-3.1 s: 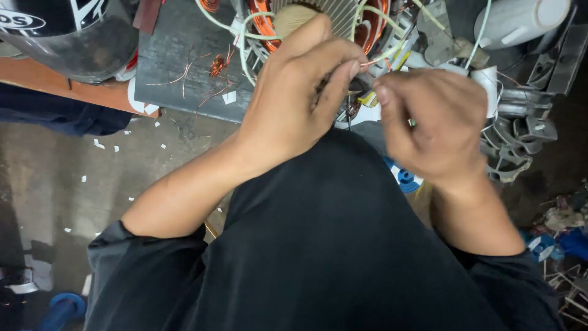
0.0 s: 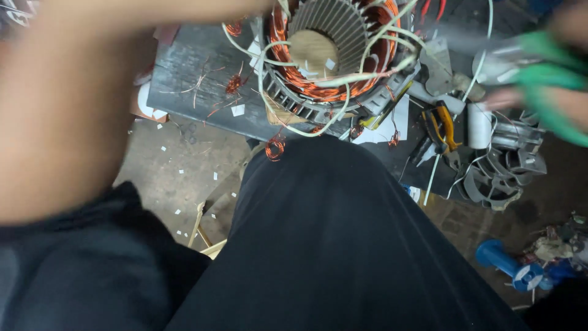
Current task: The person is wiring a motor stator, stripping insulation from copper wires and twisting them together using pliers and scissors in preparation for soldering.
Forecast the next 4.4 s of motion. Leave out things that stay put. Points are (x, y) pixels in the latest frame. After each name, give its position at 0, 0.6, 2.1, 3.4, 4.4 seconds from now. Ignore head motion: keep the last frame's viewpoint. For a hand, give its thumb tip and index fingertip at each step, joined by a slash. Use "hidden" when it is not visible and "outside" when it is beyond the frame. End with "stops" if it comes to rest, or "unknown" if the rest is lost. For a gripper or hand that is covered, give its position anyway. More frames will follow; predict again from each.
green-handled scissors: (528, 51) (397, 152) (390, 148) stops
yellow-handled pliers: (441, 133) (441, 133) (457, 99) (367, 23) hidden
left hand: (261, 11)/(277, 22) (157, 74)/(154, 70) (336, 97)/(332, 99) (340, 107)/(329, 126) (348, 92)/(341, 97)
right hand: (484, 104)/(487, 60) (410, 159)/(417, 154) (511, 84)/(497, 84) outside unknown

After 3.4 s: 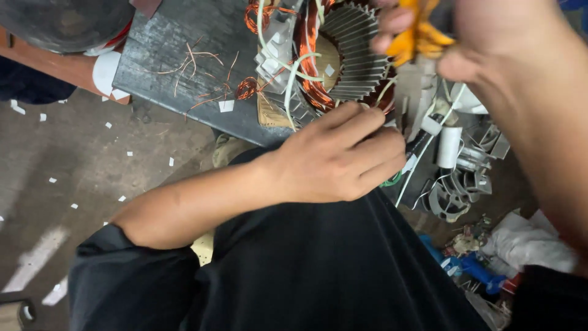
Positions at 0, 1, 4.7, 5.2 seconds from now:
yellow-handled pliers: (421, 51) hidden hidden (404, 154)
left hand: (402, 143)/(378, 156) (413, 129)/(402, 132) (412, 133)/(411, 138) (411, 110)/(405, 115)

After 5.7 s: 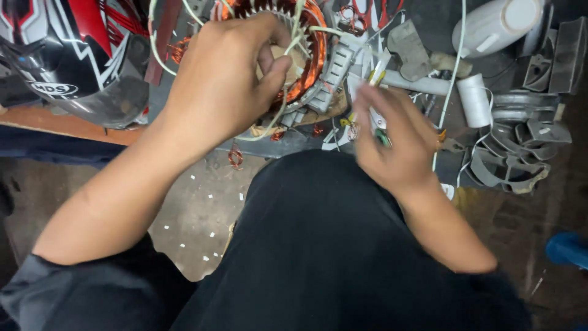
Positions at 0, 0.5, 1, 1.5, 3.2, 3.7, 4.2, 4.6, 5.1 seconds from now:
green-handled scissors: (382, 136) (382, 136) hidden hidden (442, 180) (360, 104) (397, 135) (345, 139) (332, 126)
left hand: (279, 65)/(280, 55) (281, 74)/(284, 74) (264, 73)/(272, 57) (258, 65)/(262, 59) unknown
right hand: (364, 107)/(365, 90) (294, 85)/(300, 63) (292, 67)/(307, 49) (283, 48)/(292, 37) (410, 205)/(436, 169) (316, 140)/(381, 85) (384, 165)/(385, 153) (341, 171)/(351, 160) (332, 162)/(346, 150)

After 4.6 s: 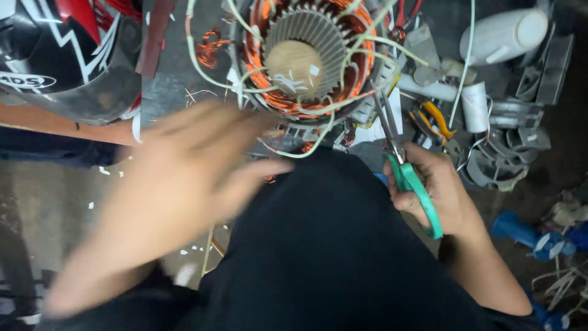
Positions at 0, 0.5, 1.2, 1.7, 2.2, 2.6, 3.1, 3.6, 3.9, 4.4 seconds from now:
green-handled scissors: (402, 165) (396, 155) (387, 152) (411, 161) (425, 211) (416, 211) (387, 197) (374, 180) (366, 201) (393, 227)
left hand: (275, 168)/(263, 118) (365, 91)/(356, 99) (362, 93)/(347, 102) (316, 123)/(317, 101) (322, 152)/(330, 155) (341, 152)/(346, 140) (359, 146)/(375, 125) (355, 139)/(348, 141) (350, 145)/(347, 146) (182, 89)/(154, 73)
right hand: (398, 198)/(388, 177) (395, 191)/(386, 169) (389, 184)/(380, 182) (454, 202)/(395, 187) (433, 258)/(410, 215) (472, 223)/(404, 251) (435, 215)/(362, 237) (396, 204)/(357, 225) (346, 212)/(350, 235) (378, 260)/(372, 237)

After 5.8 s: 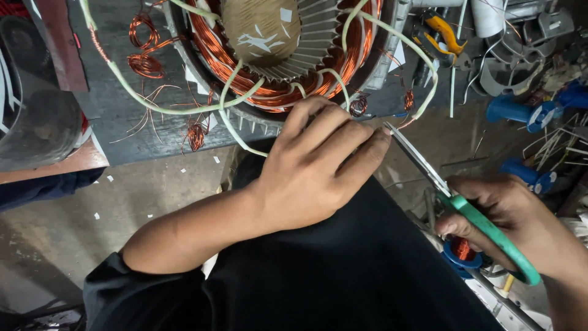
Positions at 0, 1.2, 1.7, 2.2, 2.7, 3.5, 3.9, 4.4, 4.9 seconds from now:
green-handled scissors: (452, 197) (405, 85) stops
motor stator with copper windings and sleeved leads: (280, 32) (280, 32) (280, 32) (280, 32) (283, 10) (277, 19) (281, 74) outside outside
left hand: (378, 134)/(381, 137) (396, 188)/(366, 146) (372, 204)/(354, 175) (181, 167)/(162, 137) (260, 138)/(206, 101) (210, 102)/(169, 45) (279, 208)/(271, 183) (233, 153)/(257, 133) (179, 89)/(186, 104)
right hand: (439, 228)/(442, 234) (497, 105)/(489, 77) (471, 84)/(445, 65) (460, 108)/(453, 104) (393, 30)/(389, 19) (347, 89)/(363, 44) (493, 46)/(488, 51) (384, 1)/outside (340, 45)/outside

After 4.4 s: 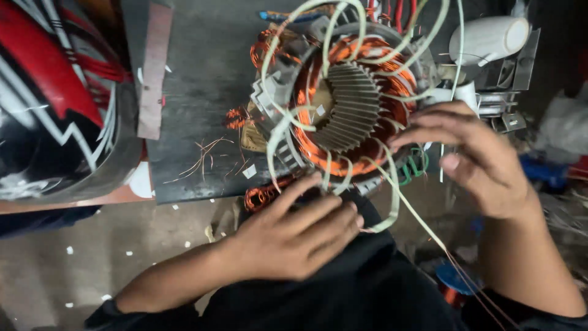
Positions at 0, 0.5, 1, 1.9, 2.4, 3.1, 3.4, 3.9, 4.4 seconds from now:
motor stator with copper windings and sleeved leads: (342, 109) (340, 85) (344, 91) (343, 96) (342, 105) (358, 138) (352, 134) (353, 127) (353, 127)
left hand: (341, 235)/(355, 221) (328, 197)/(317, 200) (329, 198)/(321, 200) (330, 202)/(316, 203) (336, 226)/(321, 208) (382, 221)/(402, 203) (374, 216)/(397, 197) (418, 220)/(399, 198) (412, 203)/(399, 199)
right hand: (444, 158)/(418, 121) (415, 176)/(389, 131) (407, 191)/(375, 148) (425, 195)/(415, 164) (442, 180)/(440, 155) (519, 165)/(475, 128) (392, 101)/(371, 70) (452, 94)/(457, 90) (509, 155)/(512, 150)

